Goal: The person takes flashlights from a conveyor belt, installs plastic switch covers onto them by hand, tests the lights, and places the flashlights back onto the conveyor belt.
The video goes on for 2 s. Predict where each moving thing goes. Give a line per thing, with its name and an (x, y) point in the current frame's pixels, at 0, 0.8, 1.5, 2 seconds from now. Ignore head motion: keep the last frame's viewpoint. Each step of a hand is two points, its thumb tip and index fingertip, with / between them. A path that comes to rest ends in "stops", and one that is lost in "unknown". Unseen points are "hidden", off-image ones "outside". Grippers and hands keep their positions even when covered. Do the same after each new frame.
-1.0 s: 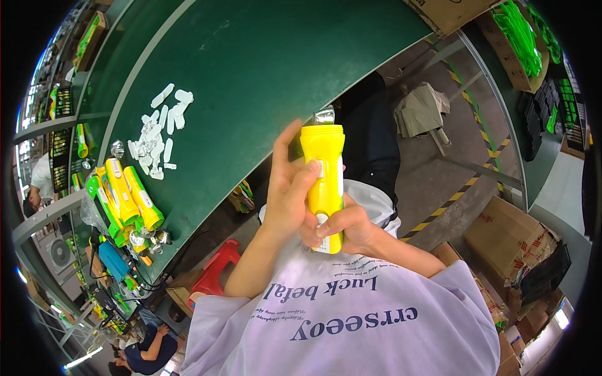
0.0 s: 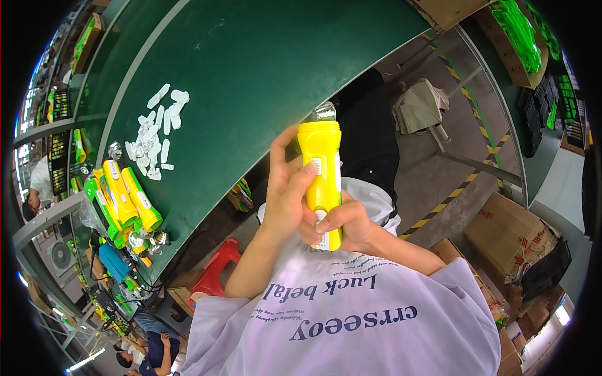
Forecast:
yellow and green flashlight: (323, 184) (252, 162) (93, 79) (107, 78)
left hand: (312, 162)/(300, 128) (267, 196)/(233, 150) (100, 85)/(111, 92) (113, 73)/(106, 87)
right hand: (326, 228)/(311, 212) (277, 131)/(235, 125) (334, 56)/(330, 47) (359, 64)/(351, 59)

